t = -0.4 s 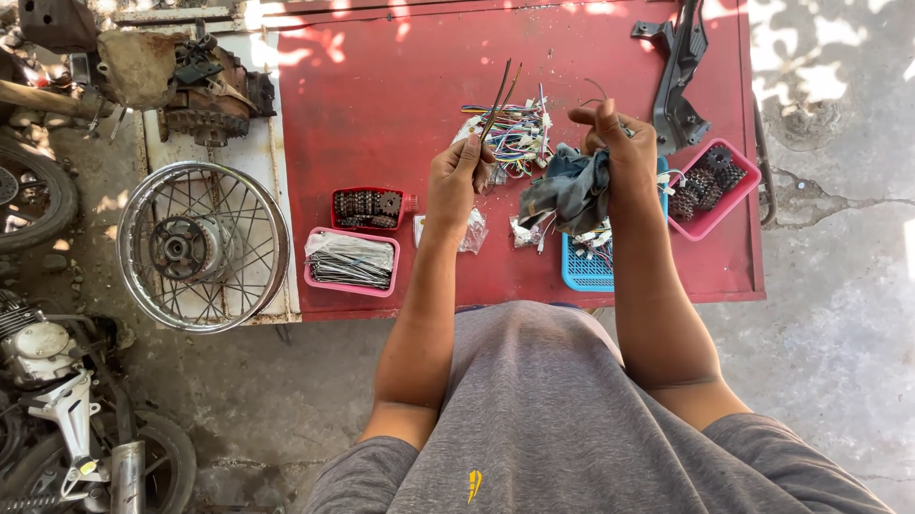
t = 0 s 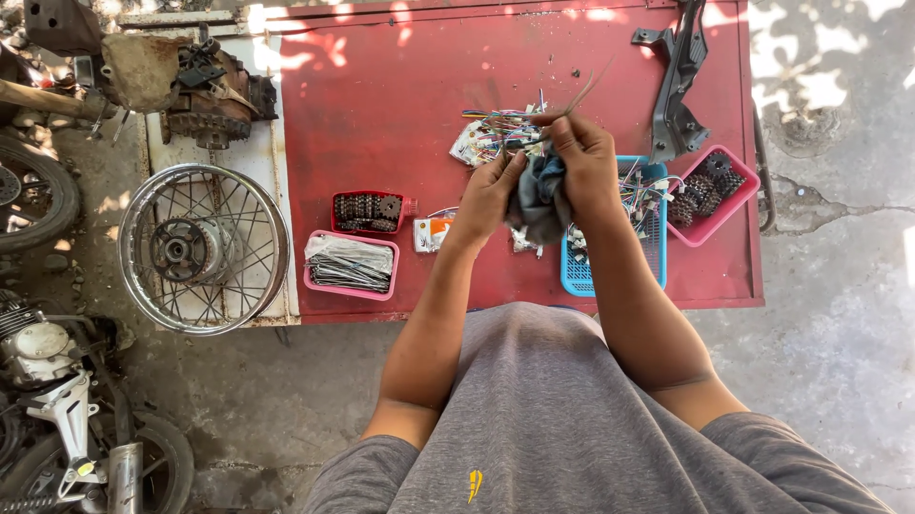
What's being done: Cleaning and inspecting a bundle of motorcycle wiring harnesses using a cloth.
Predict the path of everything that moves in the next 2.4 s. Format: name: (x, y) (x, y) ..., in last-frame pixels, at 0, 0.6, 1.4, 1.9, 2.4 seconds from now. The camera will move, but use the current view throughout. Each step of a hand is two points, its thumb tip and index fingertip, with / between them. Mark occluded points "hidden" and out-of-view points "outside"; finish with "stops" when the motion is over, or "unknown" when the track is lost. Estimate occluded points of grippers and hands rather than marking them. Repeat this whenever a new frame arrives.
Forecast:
blue-grey cloth: (540, 197) (532, 200) (536, 201) (514, 195) (541, 178)
brown and black wire harness: (532, 128) (507, 139) (530, 138) (455, 116) (519, 125)
left hand: (520, 151)/(528, 174) (453, 136)/(497, 150) (530, 148)/(534, 162) (478, 126)/(493, 128) (525, 149)/(525, 183)
right hand: (553, 121)/(534, 122) (555, 124)/(534, 131) (570, 116)/(548, 122) (507, 194)/(512, 179) (531, 141)/(535, 157)

